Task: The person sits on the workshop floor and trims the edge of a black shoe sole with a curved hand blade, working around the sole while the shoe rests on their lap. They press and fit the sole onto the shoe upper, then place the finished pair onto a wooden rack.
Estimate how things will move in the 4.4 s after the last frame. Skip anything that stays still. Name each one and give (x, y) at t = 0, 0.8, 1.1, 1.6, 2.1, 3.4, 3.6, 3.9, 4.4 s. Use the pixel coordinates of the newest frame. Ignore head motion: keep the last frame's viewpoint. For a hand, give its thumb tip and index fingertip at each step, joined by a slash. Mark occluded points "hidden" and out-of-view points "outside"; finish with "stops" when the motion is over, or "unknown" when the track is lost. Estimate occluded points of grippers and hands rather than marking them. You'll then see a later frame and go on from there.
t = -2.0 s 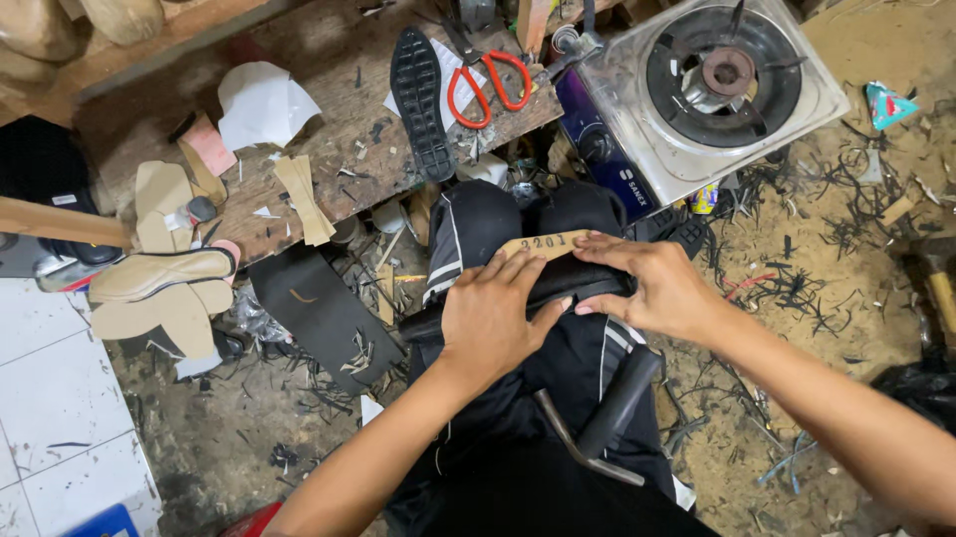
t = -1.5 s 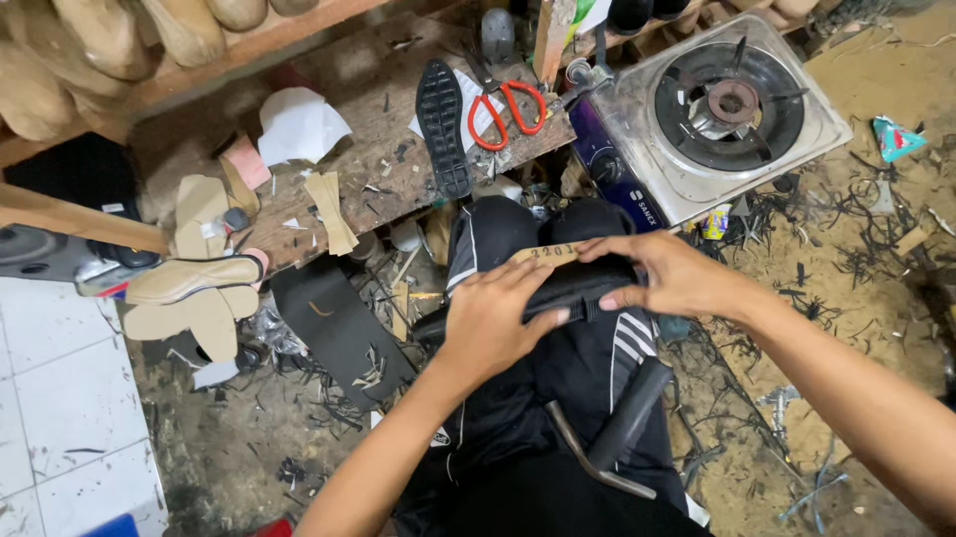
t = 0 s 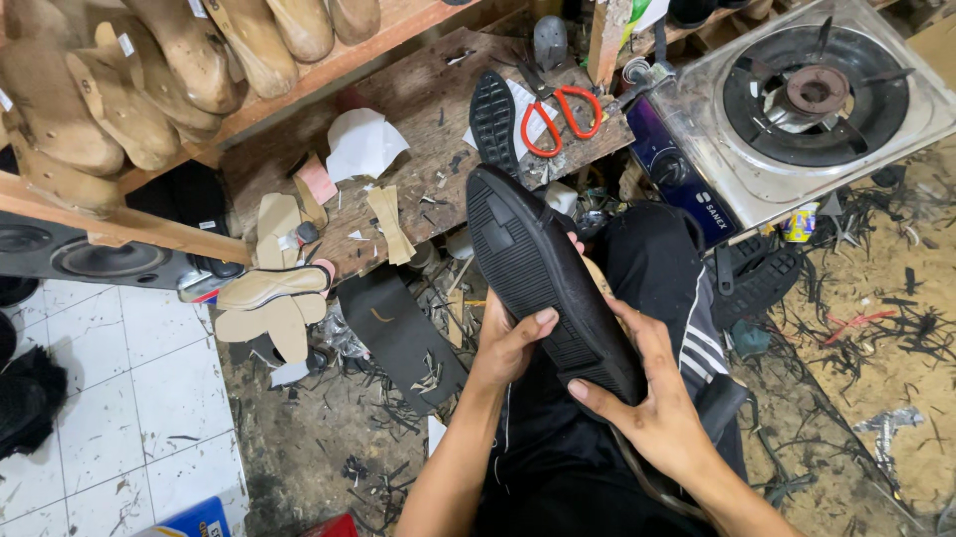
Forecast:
black shoe on wooden last: (556, 286) (578, 319) (583, 328) (594, 395) (598, 387) (599, 372) (599, 371) (603, 374) (600, 367)
cobbler's hammer with black handle: (657, 480) (657, 480) (657, 480) (743, 533) (687, 382) (677, 321) (655, 302) (655, 289) (649, 256)
left hand: (551, 316)/(538, 238) (520, 237)/(527, 206) (532, 258)/(562, 224) (606, 364)/(590, 280) (597, 269)/(636, 290) (591, 262)/(627, 303) (588, 257)/(629, 300) (588, 263)/(629, 305) (589, 263)/(632, 308)
right hand: (573, 388)/(608, 303) (661, 365)/(566, 363) (670, 374)/(631, 375) outside/(734, 522) (695, 390)/(678, 373) (675, 362)/(671, 350) (674, 335)/(663, 328) (675, 326)/(665, 320) (662, 298)/(655, 299)

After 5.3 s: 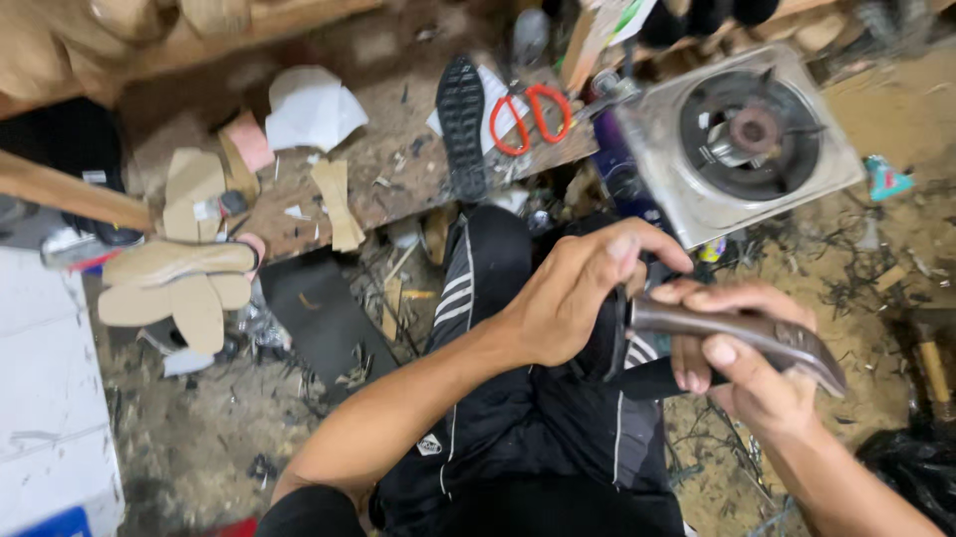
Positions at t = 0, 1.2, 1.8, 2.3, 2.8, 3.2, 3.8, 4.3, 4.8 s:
black shoe on wooden last: (597, 346) (559, 324) (556, 346) (561, 354) (564, 352) (562, 355) (564, 360) (568, 370) (572, 366)
cobbler's hammer with black handle: (724, 336) (728, 450) (684, 500) (698, 503) (691, 483) (701, 470) (685, 457) (690, 410) (670, 367)
left hand: (610, 244)/(658, 267) (608, 379)/(648, 362) (568, 366)/(568, 349) (570, 382)/(546, 351) (575, 387)/(549, 352) (578, 393)/(550, 353) (579, 402)/(556, 360) (583, 415)/(556, 379) (591, 418)/(573, 381)
right hand: (721, 348)/(700, 306) (679, 458)/(667, 422) (672, 490)/(651, 462) (659, 483)/(649, 461) (659, 465)/(645, 445) (658, 458)/(650, 436) (655, 420)/(636, 410) (644, 399)/(638, 392) (634, 353)/(631, 345)

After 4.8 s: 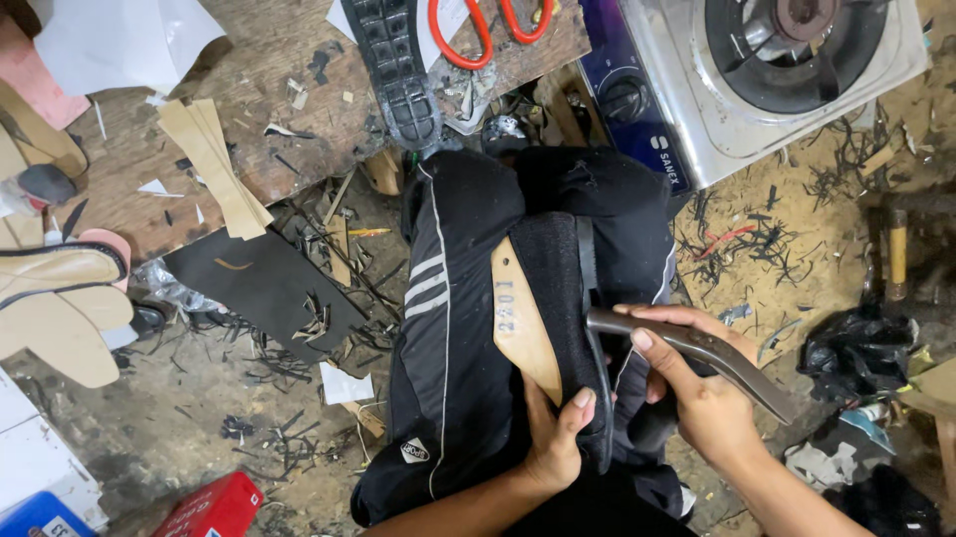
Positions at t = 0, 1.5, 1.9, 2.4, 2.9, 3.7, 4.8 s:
black shoe on wooden last: (559, 328) (555, 366) (554, 365) (555, 366) (554, 374) (543, 395) (544, 370)
cobbler's hammer with black handle: (684, 349) (681, 371) (675, 364) (695, 340) (674, 348) (657, 365) (665, 339)
left hand: (584, 393)/(559, 340) (564, 286)/(557, 269) (563, 292)/(554, 273) (569, 308)/(556, 285) (568, 301)/(557, 283) (555, 313)/(588, 292) (567, 283)/(588, 290)
right hand: (641, 333)/(634, 317) (645, 362)/(637, 343) (650, 358)/(636, 341) (658, 345)/(647, 321) (656, 331)/(625, 322) (643, 348)/(616, 331) (648, 335)/(630, 320)

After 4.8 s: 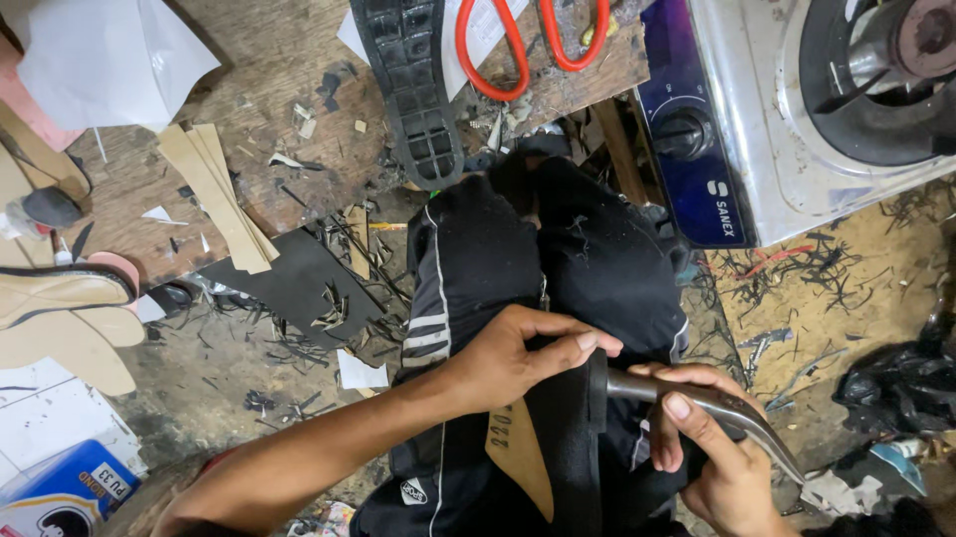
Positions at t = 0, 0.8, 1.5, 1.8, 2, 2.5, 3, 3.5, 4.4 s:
black shoe on wooden last: (556, 436) (547, 466) outside outside outside outside (548, 421) (566, 343) (567, 341)
cobbler's hammer with black handle: (696, 409) (707, 420) (765, 536) outside outside (793, 504) (694, 519) (708, 510) (704, 503)
left hand: (592, 342)/(615, 348) (569, 347)/(604, 331) outside outside outside outside (521, 444)/(522, 398) (555, 395)/(555, 364) (562, 405)/(555, 369)
right hand: (677, 403)/(659, 378) (683, 405)/(658, 368) (714, 520)/(708, 481) outside/(680, 485) outside/(708, 496) (726, 513)/(705, 476) (685, 514)/(656, 480) (649, 497)/(645, 472) (646, 481)/(642, 456)

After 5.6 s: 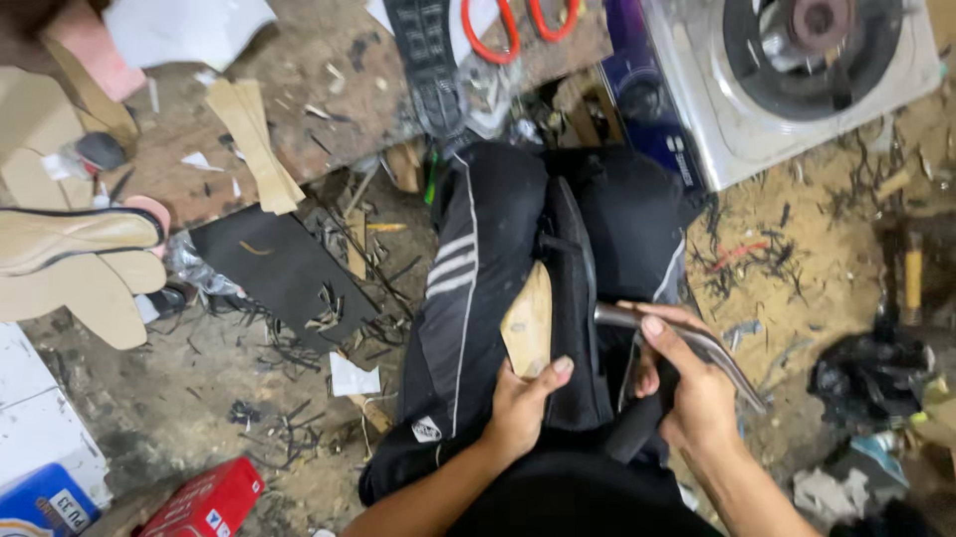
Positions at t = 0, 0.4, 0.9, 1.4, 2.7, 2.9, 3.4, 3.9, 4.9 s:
black shoe on wooden last: (562, 310) (560, 311) (561, 314) (562, 316) (547, 310) (553, 308) (565, 243) (567, 229) (553, 220)
cobbler's hammer with black handle: (675, 351) (685, 331) (691, 315) (693, 307) (684, 259) (690, 294) (733, 347) (759, 313) (709, 253)
left hand: (559, 366)/(555, 343) (561, 364)/(555, 343) (562, 365)/(556, 345) (560, 368)/(555, 348) (559, 362)/(545, 335) (563, 377)/(542, 335) (468, 237)/(453, 191) (497, 205)/(469, 159) (501, 206)/(465, 162)
right hand: (649, 325)/(636, 310) (633, 316)/(636, 302) (627, 304)/(630, 279) (629, 303)/(631, 277) (628, 265)/(622, 247) (667, 289)/(666, 268) (700, 342)/(718, 309) (689, 305)/(686, 267) (629, 257)/(618, 217)

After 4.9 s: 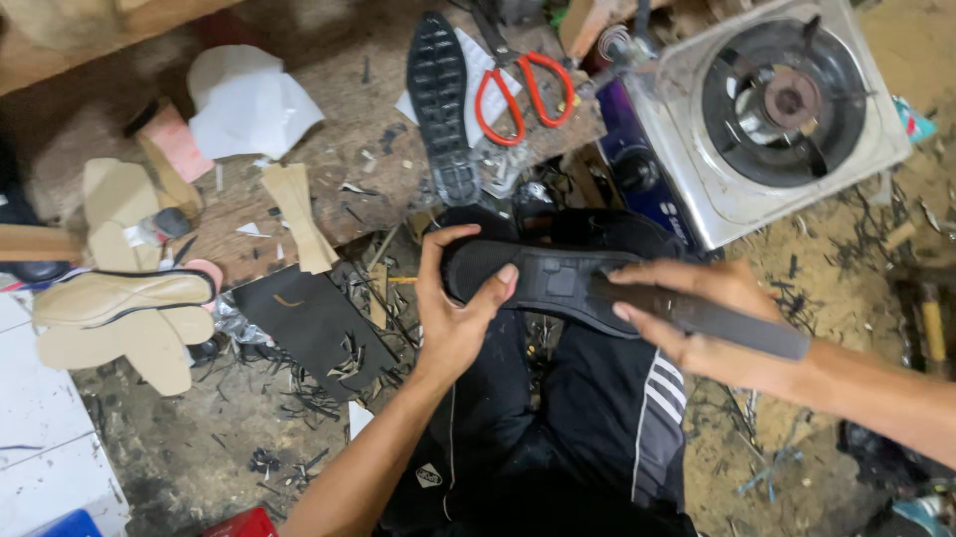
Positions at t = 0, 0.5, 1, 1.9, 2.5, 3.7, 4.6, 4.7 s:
black shoe on wooden last: (556, 283) (541, 268) (556, 257) (566, 257) (556, 260) (578, 269) (570, 267) (563, 276)
cobbler's hammer with black handle: (696, 313) (641, 247) (668, 335) (714, 312) (726, 334) (565, 294) (561, 327) (562, 357)
left hand: (510, 271)/(478, 234) (494, 256)/(464, 219) (483, 250)/(450, 216) (482, 251)/(449, 217) (480, 251)/(448, 214) (429, 226)/(463, 211) (419, 226)/(458, 213) (411, 236)/(457, 222)
right hand: (625, 317)/(614, 281) (577, 274)/(588, 258) (686, 367)/(665, 360) (671, 346)/(672, 352) (713, 361)/(706, 364) (552, 341)/(559, 316) (555, 367)/(568, 347) (575, 389)/(586, 367)

